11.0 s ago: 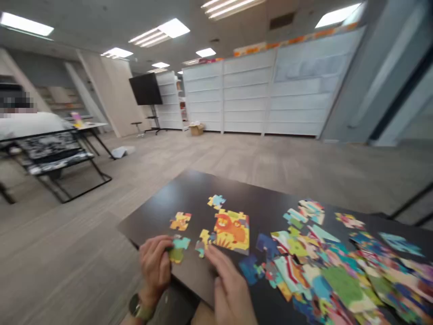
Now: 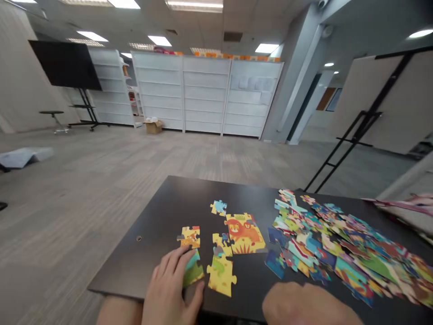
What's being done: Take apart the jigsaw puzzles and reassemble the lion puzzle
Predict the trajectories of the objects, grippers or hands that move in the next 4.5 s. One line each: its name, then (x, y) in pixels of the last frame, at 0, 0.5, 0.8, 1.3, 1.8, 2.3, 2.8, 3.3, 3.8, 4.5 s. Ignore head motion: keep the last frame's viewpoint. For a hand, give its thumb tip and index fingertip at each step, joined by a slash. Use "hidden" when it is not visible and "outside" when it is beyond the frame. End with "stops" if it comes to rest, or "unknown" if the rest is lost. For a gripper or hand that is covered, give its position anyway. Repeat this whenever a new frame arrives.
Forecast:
teal and green puzzle piece: (194, 268) (190, 273) (195, 277) (197, 278) (199, 281) (199, 284) (200, 283) (196, 274) stops
yellow puzzle piece with green patch: (221, 274) (221, 274) (219, 275) (222, 281) (223, 283) (222, 288) (222, 289) (220, 278) stops
yellow puzzle piece with blue and grey patches: (222, 245) (222, 245) (222, 245) (222, 245) (222, 245) (222, 245) (221, 247) (212, 232) (210, 235) (208, 231)
left hand: (195, 278)/(196, 253) (188, 282)/(196, 256) (188, 286)/(200, 259) (187, 290)/(202, 263) (191, 290)/(205, 272) (191, 294)/(206, 279) (186, 292)/(201, 284) (186, 282)/(208, 268) (185, 286)/(205, 272) (187, 287)/(202, 273)

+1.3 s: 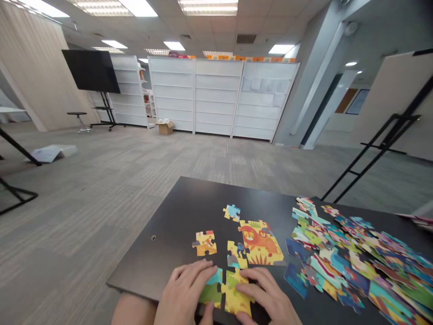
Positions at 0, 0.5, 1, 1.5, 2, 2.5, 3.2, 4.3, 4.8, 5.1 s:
teal and green puzzle piece: (212, 287) (215, 290) (214, 293) (214, 292) (211, 282) (209, 281) (208, 281) (209, 283) (207, 285) (205, 278)
yellow puzzle piece with green patch: (236, 292) (237, 294) (236, 300) (237, 301) (234, 288) (232, 288) (231, 286) (231, 284) (238, 270) (253, 227)
yellow puzzle piece with blue and grey patches: (236, 255) (236, 255) (236, 255) (238, 256) (229, 239) (228, 243) (226, 239) (233, 233) stops
left hand: (202, 298)/(218, 271) (206, 299)/(221, 282) (206, 303)/(221, 289) (200, 300)/(216, 293) (200, 289)/(223, 278) (198, 293)/(220, 281) (200, 295)/(216, 281) (199, 295)/(205, 275) (202, 296)/(207, 275) (196, 287)/(205, 270)
right hand: (243, 309)/(236, 291) (247, 312)/(235, 301) (243, 317)/(233, 308) (253, 269)/(236, 249) (245, 253)/(230, 240) (242, 258)/(224, 234) (228, 280)/(227, 272) (239, 273)/(241, 264) (237, 262)/(250, 268) (259, 219)/(269, 231)

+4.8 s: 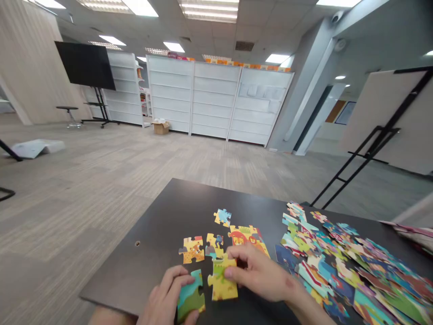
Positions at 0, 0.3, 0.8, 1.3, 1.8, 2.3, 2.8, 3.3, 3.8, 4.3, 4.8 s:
teal and green puzzle piece: (191, 294) (190, 287) (183, 283) (176, 278) (176, 278) (186, 281) (182, 280) (186, 282) stops
yellow puzzle piece with green patch: (224, 279) (242, 233) (233, 251) (228, 254) (226, 258) (226, 280) stops
yellow puzzle piece with blue and grey patches: (214, 246) (214, 246) (214, 246) (214, 246) (214, 246) (214, 246) (214, 246) (214, 246) (214, 246) (214, 241) (206, 265)
orange and yellow puzzle piece: (193, 249) (193, 249) (193, 249) (193, 249) (193, 249) (193, 249) (193, 249) (187, 243) (176, 234) (176, 232) (175, 230)
assembled lion puzzle section: (248, 243) (248, 243) (248, 243) (253, 253) (253, 253) (260, 274) stops
left hand: (186, 307)/(192, 283) (180, 297)/(190, 278) (204, 277)/(214, 256) (231, 287)/(236, 265) (233, 293)/(234, 271) (201, 270)/(208, 263) (181, 294)/(191, 257) (169, 258)/(181, 226) (163, 241)/(173, 225) (195, 239)/(203, 222) (181, 262)/(189, 247)
right hand: (223, 270)/(237, 276) (248, 224)/(258, 237) (239, 242)/(234, 239) (248, 233)/(240, 228) (249, 250)/(242, 235) (258, 268)/(249, 250) (257, 267)/(247, 247) (257, 267)/(247, 246) (260, 269)/(249, 247) (258, 266)/(248, 245) (257, 265)/(247, 245)

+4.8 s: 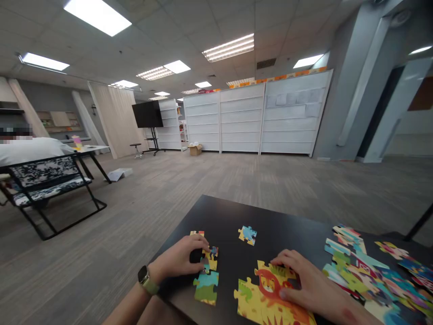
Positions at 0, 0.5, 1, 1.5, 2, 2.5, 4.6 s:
yellow puzzle piece with blue and grey patches: (211, 258) (212, 259) (224, 261) (229, 289) (230, 295) (231, 260) (227, 262)
left hand: (204, 269)/(211, 257) (208, 271)/(212, 265) (216, 269)/(220, 259) (215, 299)/(227, 287) (216, 306)/(231, 297) (222, 266)/(231, 261) (221, 253)/(225, 258)
right hand: (283, 291)/(272, 267) (283, 291)/(272, 267) (284, 300)/(273, 269) (283, 297)/(273, 269) (282, 296)/(272, 268) (284, 298)/(273, 269) outside/(420, 322)

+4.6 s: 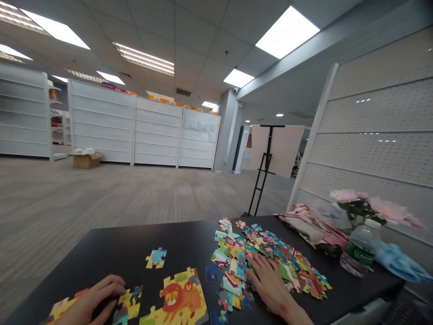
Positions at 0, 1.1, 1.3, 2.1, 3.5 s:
yellow and teal puzzle piece with grey animal: hidden (231, 248) (230, 248) outside outside
left hand: (118, 298)/(125, 300) (93, 283)/(96, 291) (96, 277)/(97, 285) outside outside
right hand: (246, 269)/(246, 257) (230, 253)/(227, 245) (227, 244)/(228, 248) (91, 308)/(85, 306) (131, 309)/(123, 299)

